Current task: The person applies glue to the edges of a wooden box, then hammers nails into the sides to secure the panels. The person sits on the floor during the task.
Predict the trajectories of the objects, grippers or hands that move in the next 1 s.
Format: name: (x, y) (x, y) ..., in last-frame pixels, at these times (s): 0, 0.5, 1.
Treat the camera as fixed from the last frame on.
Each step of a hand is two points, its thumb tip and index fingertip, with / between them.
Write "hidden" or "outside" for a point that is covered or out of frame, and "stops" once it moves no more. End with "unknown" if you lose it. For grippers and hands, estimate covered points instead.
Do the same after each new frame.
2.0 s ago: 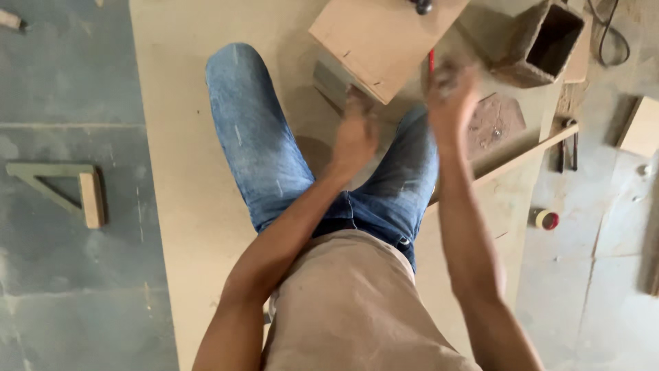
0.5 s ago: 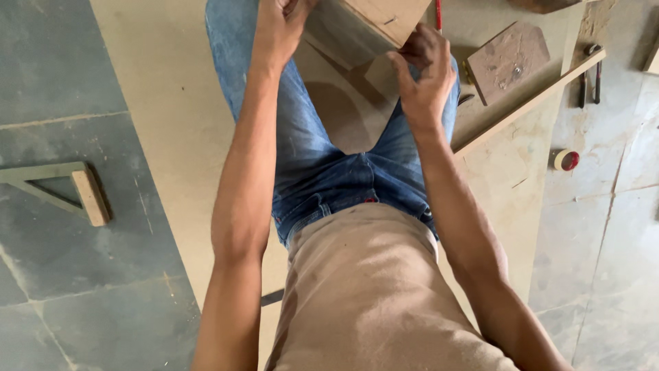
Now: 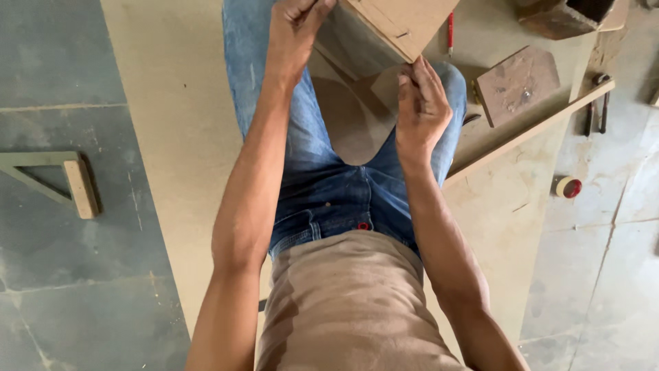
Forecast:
left hand: outside/(323, 12) outside/(317, 25) (329, 1)/(306, 24)
right hand: (405, 79)/(418, 57) (391, 79)/(409, 53) (401, 63)/(413, 57)

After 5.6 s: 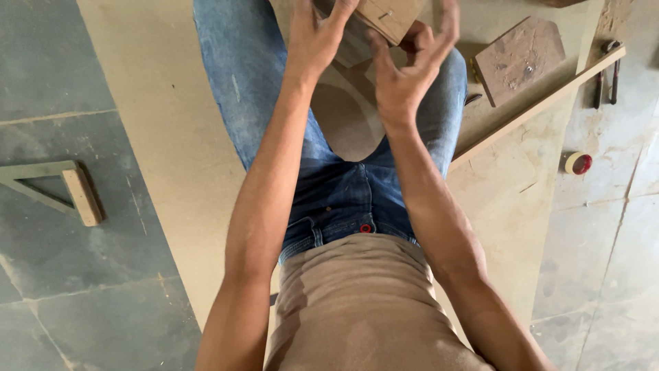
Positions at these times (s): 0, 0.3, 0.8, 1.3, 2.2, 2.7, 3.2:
wooden box: (369, 21) (370, 17) (367, 6) (367, 17) (368, 27) (365, 29) (372, 26)
right hand: (370, 37)/(433, 7) (369, 36)/(388, 11) (368, 32)/(379, 20) (373, 75)/(412, 34) (373, 83)/(404, 40) (367, 85)/(402, 45) (381, 78)/(400, 36)

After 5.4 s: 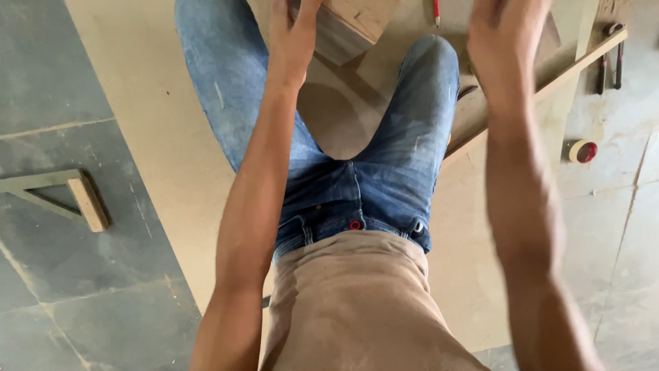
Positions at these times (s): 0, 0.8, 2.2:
ball-peen hammer with wooden handle: hidden (355, 148) (386, 105)
left hand: outside outside outside/(308, 22)
right hand: outside (388, 87)/(375, 92) (352, 106)/(351, 63)

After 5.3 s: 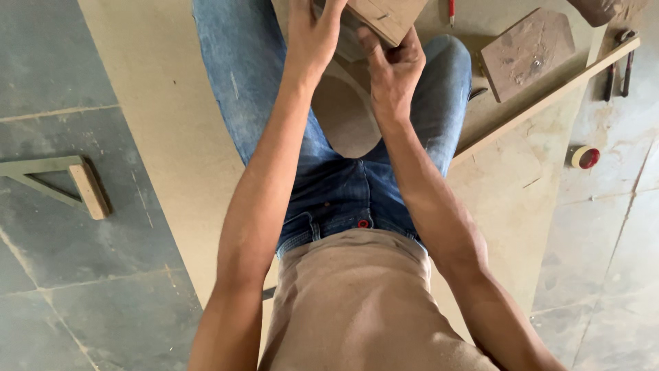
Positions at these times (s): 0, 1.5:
right hand: (363, 31)/(378, 12) (381, 79)/(419, 38)

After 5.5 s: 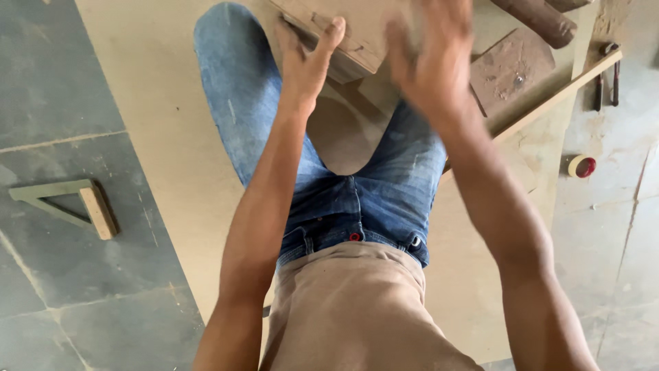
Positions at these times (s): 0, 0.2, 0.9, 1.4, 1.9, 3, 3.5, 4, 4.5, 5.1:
wooden box: (350, 31) (346, 32) (349, 35) (346, 13) (348, 3) (350, 8) (343, 24) (346, 34) (355, 39) (376, 58)
ball-peen hammer with wooden handle: (530, 12) (530, 12) (530, 12) (470, 61) (439, 86) (573, 171) (459, 78) (453, 88) (445, 94) (465, 97)
left hand: (338, 25)/(293, 5) (335, 25)/(297, 2) (338, 24)/(294, 4) (338, 24)/(286, 8) (338, 25)/(290, 5) (338, 26)/(295, 4) (353, 53)/(281, 7) (346, 57)/(283, 10) (316, 39)/(307, 29) (301, 53)/(299, 49)

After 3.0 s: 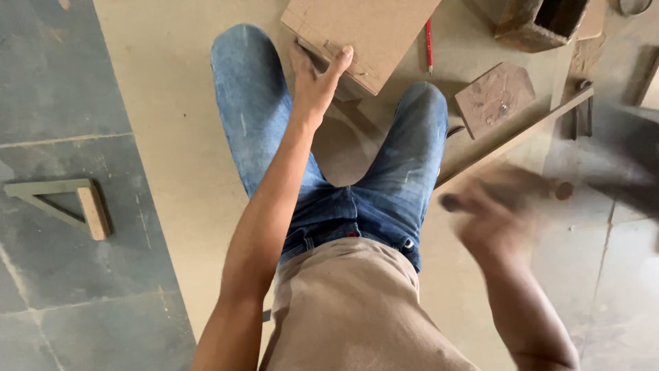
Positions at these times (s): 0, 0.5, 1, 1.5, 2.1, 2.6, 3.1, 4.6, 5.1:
wooden box: (358, 37) (351, 50) (353, 59) (361, 64) (380, 82) (389, 80) (392, 70) stops
ball-peen hammer with wooden handle: (546, 188) (452, 104) (446, 111) (439, 116) (457, 120) (397, 167) (397, 156) (424, 176) (404, 170)
left hand: (347, 52)/(308, 30) (358, 75)/(296, 31) (352, 79)/(298, 34) (326, 61)/(318, 52) (312, 73)/(312, 69) (343, 84)/(353, 43) (350, 86)/(354, 47) (344, 79)/(358, 46) (344, 80)/(357, 46)
right hand: (455, 177)/(478, 153) (439, 126)/(445, 130) (434, 128)/(436, 137) (429, 134)/(430, 143) (445, 155)/(460, 150) (393, 183)/(398, 157) (391, 174)/(396, 149) (415, 196)/(423, 164) (396, 181)/(398, 152)

